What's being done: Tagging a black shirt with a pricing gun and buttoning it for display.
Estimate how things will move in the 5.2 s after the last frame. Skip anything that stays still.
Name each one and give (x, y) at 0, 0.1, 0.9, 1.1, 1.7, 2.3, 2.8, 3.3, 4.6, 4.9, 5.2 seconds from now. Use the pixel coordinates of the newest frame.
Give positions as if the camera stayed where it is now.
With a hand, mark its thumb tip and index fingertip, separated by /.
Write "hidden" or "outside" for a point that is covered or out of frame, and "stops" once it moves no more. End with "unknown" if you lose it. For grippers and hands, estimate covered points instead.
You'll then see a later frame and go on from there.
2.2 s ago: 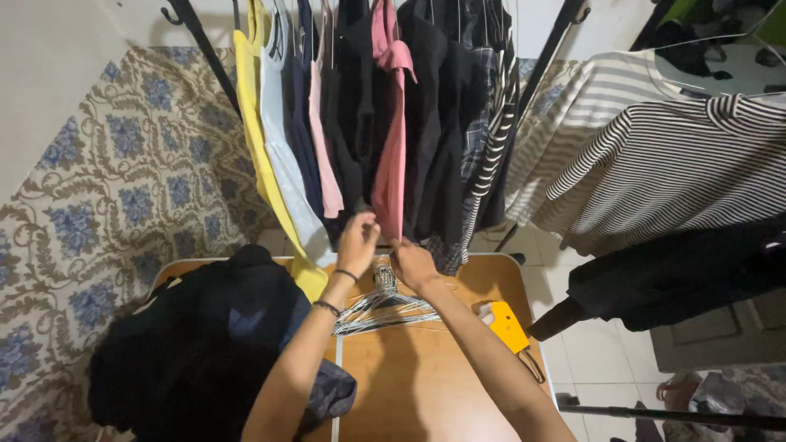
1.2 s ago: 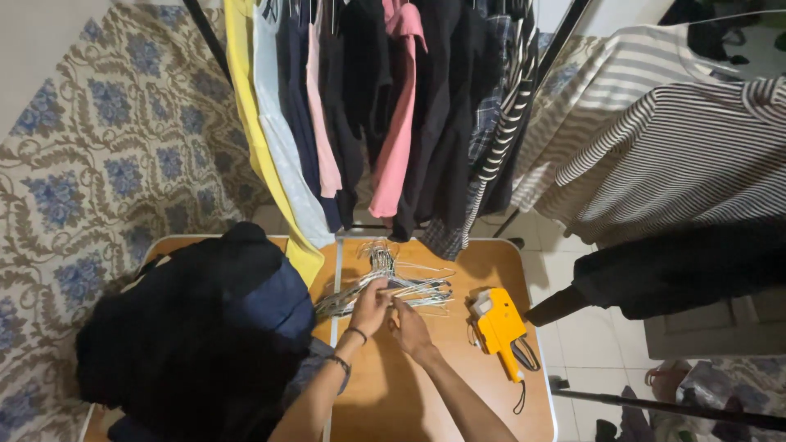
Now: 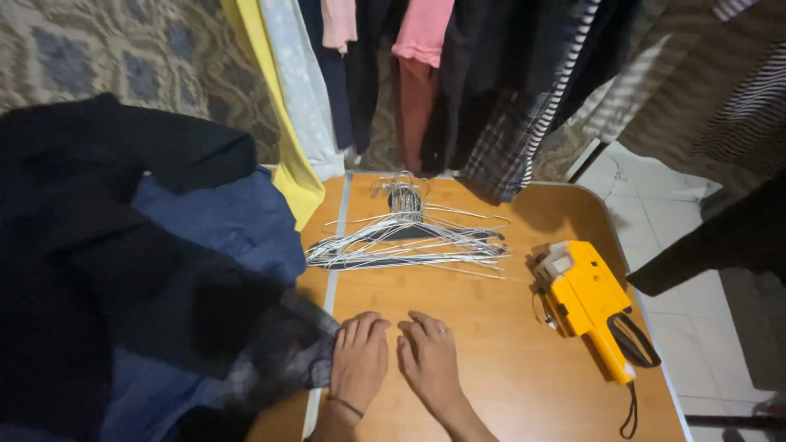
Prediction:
black button-up shirt with white logo: (104, 227) (104, 227) (104, 227) (104, 227) (104, 227) (178, 184) (364, 269) (453, 344) (419, 374) (430, 386) (411, 349)
left hand: (383, 339)/(387, 324) (384, 332)/(386, 320) (394, 324)/(397, 314) (397, 323)/(402, 315) (207, 228)/(102, 211) (174, 169)/(145, 154) (304, 181)/(280, 160) (431, 256)/(419, 233) (344, 333)/(366, 304) (430, 393)/(430, 369) (449, 410)/(451, 380)
right hand: (403, 339)/(402, 326) (403, 334)/(404, 322) (408, 325)/(410, 316) (408, 322)/(409, 313) (408, 327)/(409, 319) (408, 327)/(409, 320) (421, 322)/(420, 313) (526, 348)/(501, 322) (449, 358)/(450, 339) (443, 362)/(449, 341) (438, 363)/(449, 342)

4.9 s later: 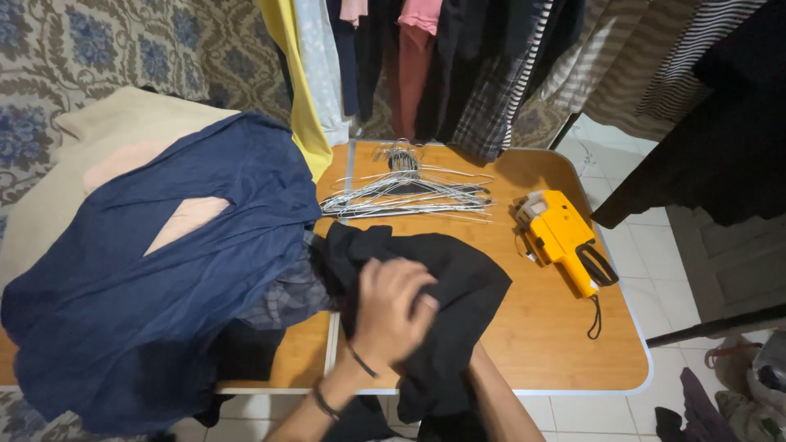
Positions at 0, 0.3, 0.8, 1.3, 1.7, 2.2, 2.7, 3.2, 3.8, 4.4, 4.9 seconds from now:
black button-up shirt with white logo: (430, 301) (409, 285) (401, 288) (404, 269) (399, 282) (399, 289) (421, 297) (411, 311) (414, 310) (420, 318) (431, 308)
left hand: (430, 303)/(428, 282) (451, 325)/(450, 297) (364, 260)/(371, 253) (291, 239)/(300, 222) (315, 254)/(317, 242) (379, 315)/(339, 292) (398, 344)/(371, 364) (401, 277)/(377, 230) (375, 261)/(368, 249) (321, 329)/(338, 324) (333, 299)/(341, 280)
right hand: (442, 298)/(446, 278) (438, 300)/(446, 280) (451, 275)/(455, 257) (517, 251)/(515, 234) (491, 272)/(489, 267) (439, 305)/(473, 271) (476, 295)/(484, 248) (447, 311)/(453, 269) (447, 314)/(453, 273) (502, 264)/(518, 238) (502, 263)/(507, 242)

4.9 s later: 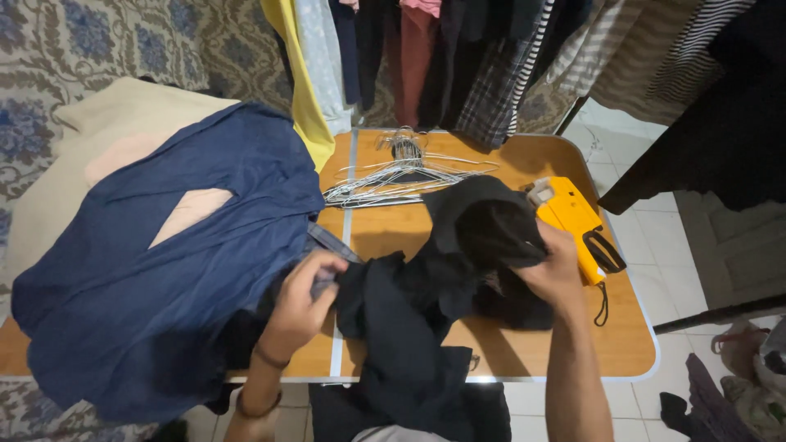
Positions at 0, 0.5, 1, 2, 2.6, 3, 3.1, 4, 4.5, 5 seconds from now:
black button-up shirt with white logo: (430, 295) (458, 307) (424, 325) (415, 321) (415, 316) (415, 321) (413, 324) (418, 318) stops
left hand: (332, 286)/(340, 267) (434, 317)/(450, 258) (413, 293)/(422, 255) (366, 257)/(368, 243) (349, 236)/(333, 224) (351, 242)/(337, 235) (353, 243)/(342, 235) (356, 288)/(355, 262) (361, 231)/(354, 228) (346, 243)/(356, 234)
right hand: (499, 248)/(505, 227) (527, 256)/(530, 214) (471, 282)/(440, 234) (493, 281)/(493, 250) (483, 240)/(485, 214) (479, 270)/(496, 260) (487, 278)/(496, 258) (505, 282)/(534, 264) (508, 262)/(513, 255) (509, 277)/(524, 256)

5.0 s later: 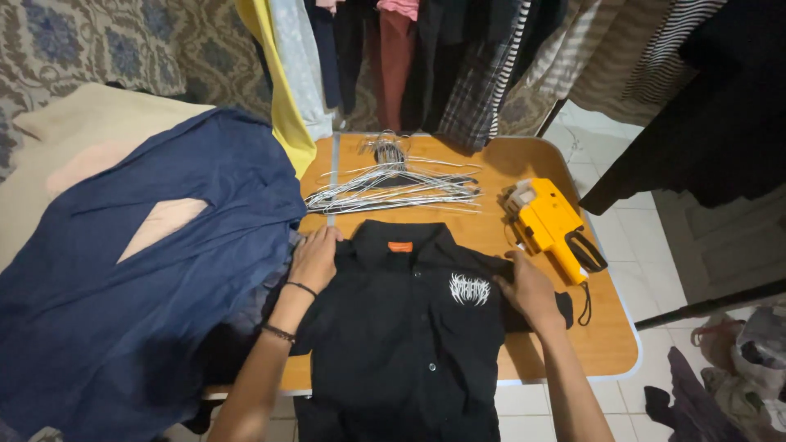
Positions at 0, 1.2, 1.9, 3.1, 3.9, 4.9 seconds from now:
left hand: (329, 248)/(339, 238) (307, 302)/(284, 275) (290, 313)/(279, 292) (412, 247)/(410, 242) (412, 249)/(410, 249) (404, 245)/(403, 245)
right hand: (496, 278)/(511, 255) (529, 299)/(552, 305) (544, 321)/(564, 324) (436, 260)/(447, 265) (434, 251)/(434, 257) (443, 250)/(443, 252)

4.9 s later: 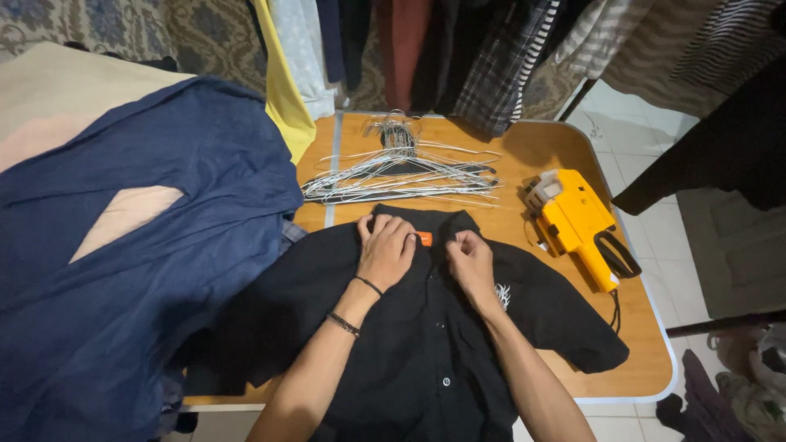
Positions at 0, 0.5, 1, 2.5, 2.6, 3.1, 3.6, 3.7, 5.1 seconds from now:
left hand: (411, 236)/(410, 236) (433, 277)/(429, 267) (431, 276)/(421, 270) (430, 282)/(427, 279) stops
right hand: (452, 243)/(452, 245) (421, 294)/(439, 278) (441, 278)/(444, 280) stops

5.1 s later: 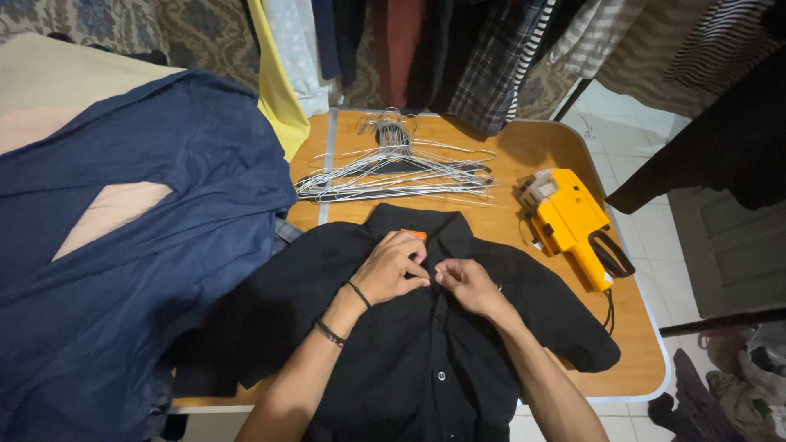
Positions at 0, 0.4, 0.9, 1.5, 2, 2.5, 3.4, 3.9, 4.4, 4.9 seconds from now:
white wire hanger: hidden hidden hidden hidden hidden (401, 178) (449, 112) (447, 117) (467, 130) (480, 157)
left hand: (425, 288)/(423, 280) (404, 284)/(397, 278) (411, 270)/(427, 241) (388, 249)/(381, 253) (394, 247)/(383, 250) (395, 247)/(385, 249) (404, 244)/(397, 243) (404, 235)/(397, 220) (417, 240)/(422, 235) (389, 228)/(394, 229)
right hand: (437, 276)/(436, 280) (451, 270)/(453, 272) (454, 254)/(471, 243) (453, 259)/(462, 264) (462, 199)/(463, 189) (448, 184)/(452, 184) (505, 168)/(510, 180) (488, 196)/(486, 206) (450, 218)/(447, 228) (442, 224)/(426, 230)

